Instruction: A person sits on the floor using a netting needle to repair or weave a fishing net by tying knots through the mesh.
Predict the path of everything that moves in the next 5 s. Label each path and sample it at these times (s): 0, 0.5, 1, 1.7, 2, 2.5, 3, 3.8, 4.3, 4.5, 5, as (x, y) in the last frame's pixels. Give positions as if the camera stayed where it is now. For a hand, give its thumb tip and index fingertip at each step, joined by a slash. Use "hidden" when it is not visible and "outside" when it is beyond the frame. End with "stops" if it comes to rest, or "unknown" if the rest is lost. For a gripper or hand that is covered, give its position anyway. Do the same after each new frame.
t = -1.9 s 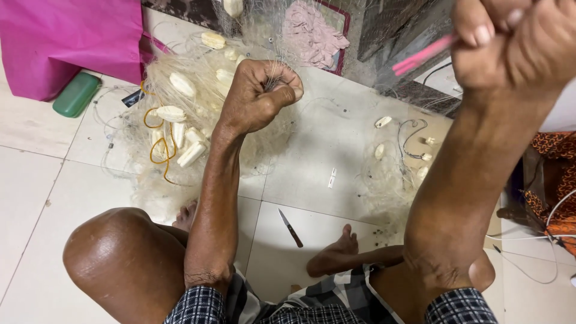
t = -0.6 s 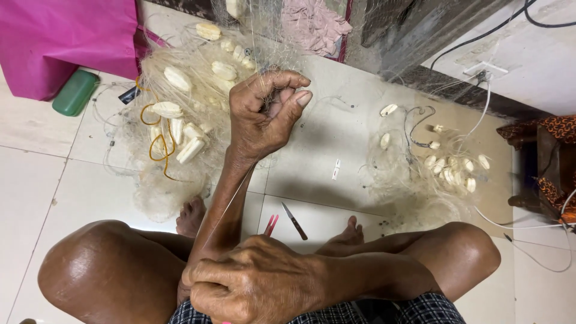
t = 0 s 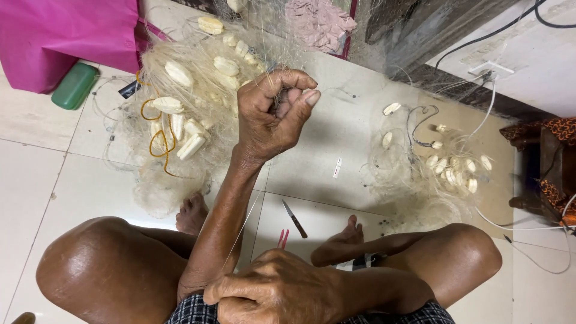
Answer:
pink netting needle: (277, 257) (481, 211) (362, 77) (342, 82) (337, 83) (335, 109) (344, 110) (349, 143) (412, 186) (426, 139) (398, 199)
translucent fishing net with floats: (274, 61) (268, 54) (263, 49) stops
left hand: (316, 90)/(313, 86) (292, 89)/(295, 90) (286, 86)/(290, 87) (298, 88)/(301, 88) (304, 87)/(306, 88) (311, 88)/(313, 89) (308, 85)/(310, 87) (315, 89)/(313, 90) (299, 87)/(305, 89) (294, 84)/(298, 86) (296, 90)/(304, 93)
right hand: (234, 301)/(234, 302) (350, 140)/(339, 139) (356, 74)/(341, 58) (328, 73)/(331, 69) (326, 78)/(336, 57) (336, 131)/(341, 117) (329, 110)/(322, 103) (323, 150)/(326, 144) (438, 192)/(404, 221) (384, 143)/(390, 117) (366, 193)/(356, 187)

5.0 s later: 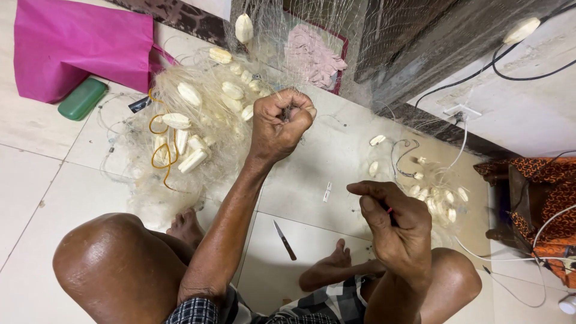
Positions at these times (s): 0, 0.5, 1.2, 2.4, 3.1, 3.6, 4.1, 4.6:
pink netting needle: (390, 212) (322, 266) (291, 258) (430, 142) (346, 112) (337, 108) (375, 126) (363, 133)
left hand: (304, 117)/(311, 119) (315, 123)/(322, 126) (323, 123)/(324, 122) (305, 115)/(306, 118) (310, 115)/(308, 119) (320, 115)/(321, 114) (318, 118)/(316, 124) (323, 124)/(317, 126)
right hand: (362, 205)/(354, 200) (303, 250)/(289, 234) (281, 243)/(267, 213) (387, 130)/(381, 145) (326, 109)/(326, 95) (318, 108)/(314, 101) (365, 132)/(360, 121) (327, 135)/(322, 130)

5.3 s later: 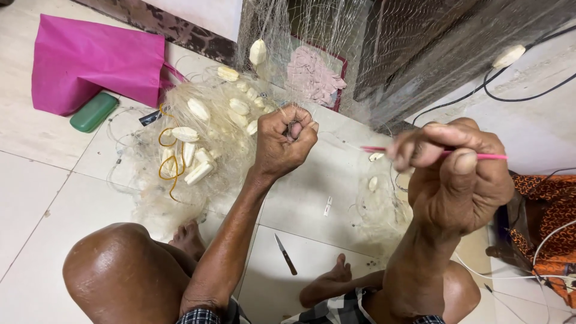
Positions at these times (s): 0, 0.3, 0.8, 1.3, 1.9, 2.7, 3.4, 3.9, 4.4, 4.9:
pink netting needle: (434, 153) (386, 165) (468, 238) (421, 248) (356, 197) (415, 156) (399, 216) (337, 255) (332, 240) (336, 230)
translucent fishing net with floats: (284, 95) (282, 94) (280, 93) (283, 94) (283, 93) (286, 95) (284, 98) (288, 97) (277, 91) (271, 87)
left hand: (312, 128)/(308, 135) (308, 128)/(304, 134) (306, 128)/(303, 134) (309, 128)/(307, 134) (309, 125)/(306, 132) (313, 128)/(310, 134) (320, 135)/(314, 134) (320, 139)/(313, 141) (299, 132)/(296, 127) (296, 120)/(287, 114)
right hand: (449, 158)/(428, 133) (355, 179)/(358, 148) (434, 232)/(418, 223) (393, 241)/(377, 244) (329, 193)/(332, 177) (400, 132)/(392, 139) (375, 211)/(368, 205) (305, 244)/(310, 251) (307, 231)/(312, 242) (311, 219)/(314, 230)

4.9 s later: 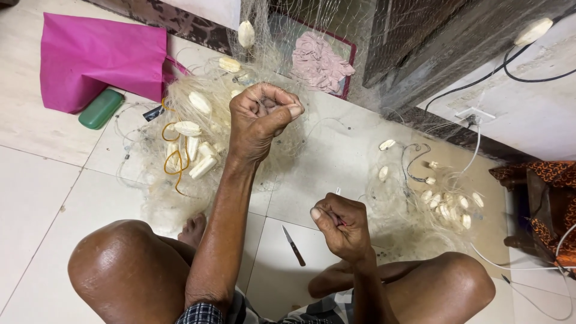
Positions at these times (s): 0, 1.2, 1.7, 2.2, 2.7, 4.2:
pink netting needle: (340, 223) (351, 210) (363, 196) (369, 195) (373, 197) (368, 212)
translucent fishing net with floats: (268, 76) (266, 74) (262, 73) (262, 67) (265, 71) (278, 64)
left hand: (295, 110)/(286, 104) (288, 98)/(285, 92) (290, 106)/(287, 102) (282, 88)/(287, 93) (287, 93)/(290, 93) (297, 74)/(302, 71)
right hand: (314, 212)/(318, 223) (338, 192)/(328, 196) (369, 165)/(365, 157) (367, 168)/(360, 165) (374, 171)/(369, 168) (364, 190)/(357, 187)

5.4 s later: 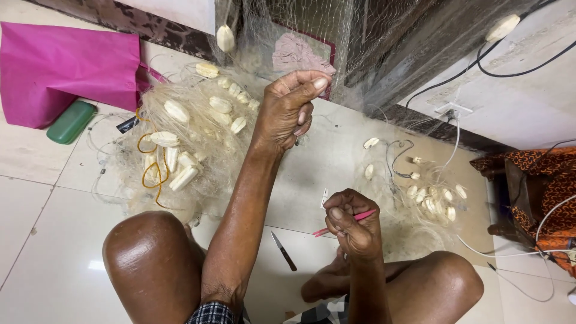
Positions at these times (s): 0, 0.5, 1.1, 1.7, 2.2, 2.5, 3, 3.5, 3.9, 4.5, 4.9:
translucent fishing net with floats: (279, 67) (276, 65) (275, 69) (284, 67) (290, 69) (289, 69) (287, 72) (291, 69) (288, 71) (286, 77) (289, 82)
left hand: (319, 79)/(321, 74) (295, 80)/(300, 80) (294, 86)/(297, 81) (310, 82)/(309, 70) (329, 88)/(336, 79) (323, 88)/(326, 83) (314, 90)/(317, 88) (307, 88)/(308, 88) (303, 87)/(303, 88) (317, 113)/(316, 94) (324, 109)/(319, 102)
right hand: (335, 212)/(328, 206) (339, 199)/(332, 192) (340, 189)/(335, 182) (336, 197)/(331, 190) (331, 206)/(325, 200) (334, 206)/(328, 199) (351, 197)/(343, 187) (351, 193)/(345, 185) (335, 201)/(327, 188) (315, 217)/(309, 205) (317, 215)/(311, 204)

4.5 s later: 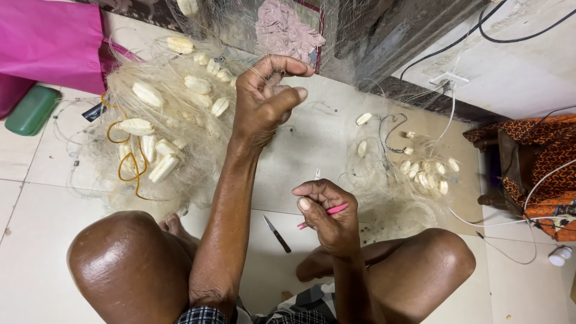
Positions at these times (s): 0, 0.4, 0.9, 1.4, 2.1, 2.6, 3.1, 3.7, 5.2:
pink netting needle: (328, 213) (327, 213) (330, 213) (329, 213) (326, 210) (328, 206) (342, 196) (379, 172) (347, 112)
translucent fishing net with floats: (265, 54) (269, 60) (274, 63) (278, 63) (277, 65) (278, 69) (273, 69) (271, 70) (278, 71)
left hand: (301, 93)/(299, 72) (308, 89)/(303, 81) (311, 90)/(316, 83) (318, 97)/(319, 92) (317, 106)/(316, 98) (314, 108)/(320, 101) (313, 103)/(315, 99) (313, 101)/(316, 97) (313, 118)/(324, 92)
right hand: (303, 204)/(296, 193) (305, 202)/(298, 191) (307, 200)/(301, 190) (304, 201)/(299, 189) (299, 199)/(294, 188) (300, 196)/(294, 186) (356, 171)/(346, 154) (402, 151)/(390, 136) (341, 98)/(350, 84)

